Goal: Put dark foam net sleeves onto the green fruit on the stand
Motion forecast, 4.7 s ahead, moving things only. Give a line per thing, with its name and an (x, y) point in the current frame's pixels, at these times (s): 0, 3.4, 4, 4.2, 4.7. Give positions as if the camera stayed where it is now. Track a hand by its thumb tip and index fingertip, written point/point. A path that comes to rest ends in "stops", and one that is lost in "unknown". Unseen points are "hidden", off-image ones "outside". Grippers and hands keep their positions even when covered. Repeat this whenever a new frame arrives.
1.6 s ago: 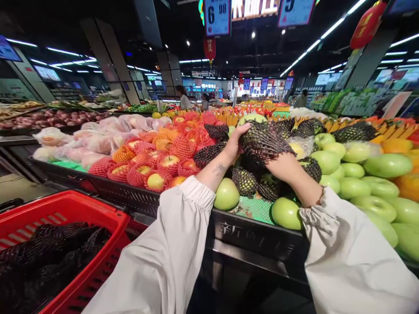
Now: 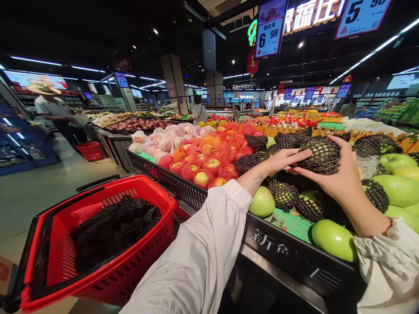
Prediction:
green apple: (319, 156) (296, 217) (296, 218) (294, 216) (297, 219)
dark foam net sleeve: (320, 156) (296, 219) stops
left hand: (316, 154)/(310, 159) (309, 148)/(299, 155) (275, 136)/(279, 138) (268, 138)/(270, 137) (252, 146)/(247, 142)
right hand: (295, 169)/(326, 136) (306, 231)/(277, 202) (309, 234)/(287, 204) (309, 239)/(283, 205) (285, 187)/(288, 183)

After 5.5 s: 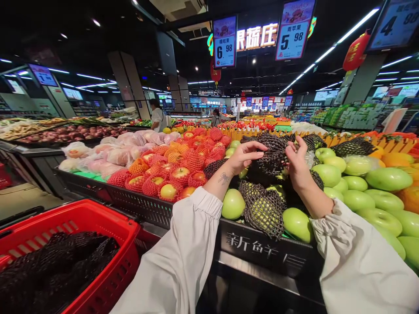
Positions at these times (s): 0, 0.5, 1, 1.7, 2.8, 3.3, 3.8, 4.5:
dark foam net sleeve: (272, 154) (268, 160) (268, 159) (279, 155) (301, 150) (330, 137) (329, 173) (266, 152)
left hand: (264, 155)/(263, 151) (260, 151)/(258, 147) (257, 149)/(257, 146) (260, 153)/(260, 150) unknown
right hand: (282, 148)/(292, 136) (280, 155)/(277, 155) (288, 150)/(275, 150) (300, 142)/(274, 139) (307, 134)/(286, 133) (320, 147)/(310, 133) (321, 173)/(324, 171) (257, 161)/(255, 153)

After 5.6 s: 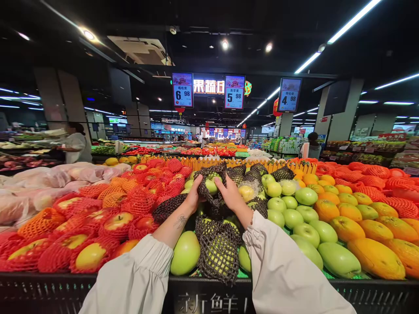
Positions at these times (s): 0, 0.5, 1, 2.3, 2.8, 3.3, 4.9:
left hand: (202, 174)/(212, 177) (218, 191)/(218, 179) unknown
right hand: (214, 178)/(212, 176) (224, 179)/(218, 178) (219, 184)/(217, 168) (212, 190)/(223, 165) (213, 190)/(211, 171) (207, 199)/(211, 169) (259, 192)/(265, 180)

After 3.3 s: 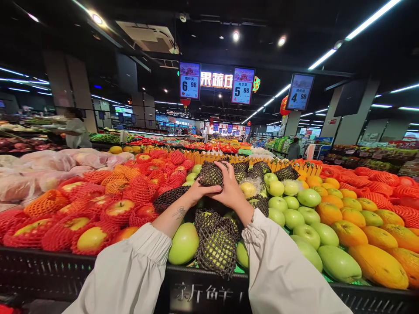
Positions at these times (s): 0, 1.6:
left hand: (222, 188)/(221, 174) (205, 167)/(218, 171)
right hand: (208, 192)/(214, 163) (261, 190)/(268, 178)

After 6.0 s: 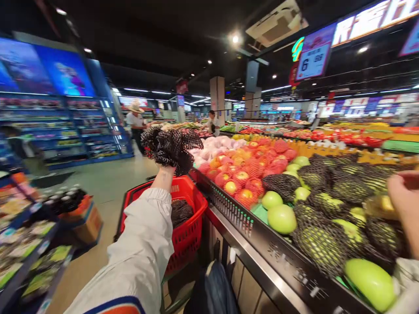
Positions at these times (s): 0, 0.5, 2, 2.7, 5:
bunch of dark foam net sleeves: (170, 147) (345, 157) (292, 162) (292, 165) (292, 165)
left hand: (188, 155)/(189, 158) (328, 149)/(331, 153) (300, 154)/(293, 148) (319, 184)/(309, 161) (324, 163)/(320, 152)

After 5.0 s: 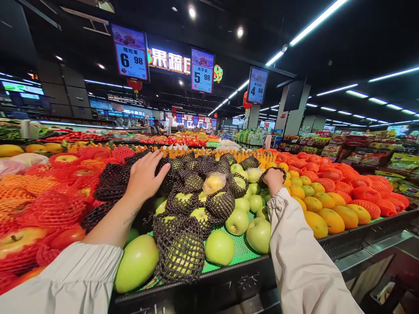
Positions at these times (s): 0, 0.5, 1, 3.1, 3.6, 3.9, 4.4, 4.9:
dark foam net sleeve: (272, 177) (273, 178) (242, 162) (207, 173) (205, 174) (204, 174) (205, 181) (206, 180)
green apple: hidden hidden (230, 156) (200, 172) (200, 173) (200, 174) (204, 182) (204, 181)
left hand: (168, 164)/(164, 154) (176, 164)/(175, 158) (199, 174)/(203, 164) (197, 178)/(191, 161) (194, 177)/(189, 160) (195, 180)/(194, 162) (201, 189)/(204, 174) (205, 186)/(201, 168)
right hand: (269, 177)/(270, 174) (260, 182)/(268, 176) (230, 171)/(228, 166) unknown

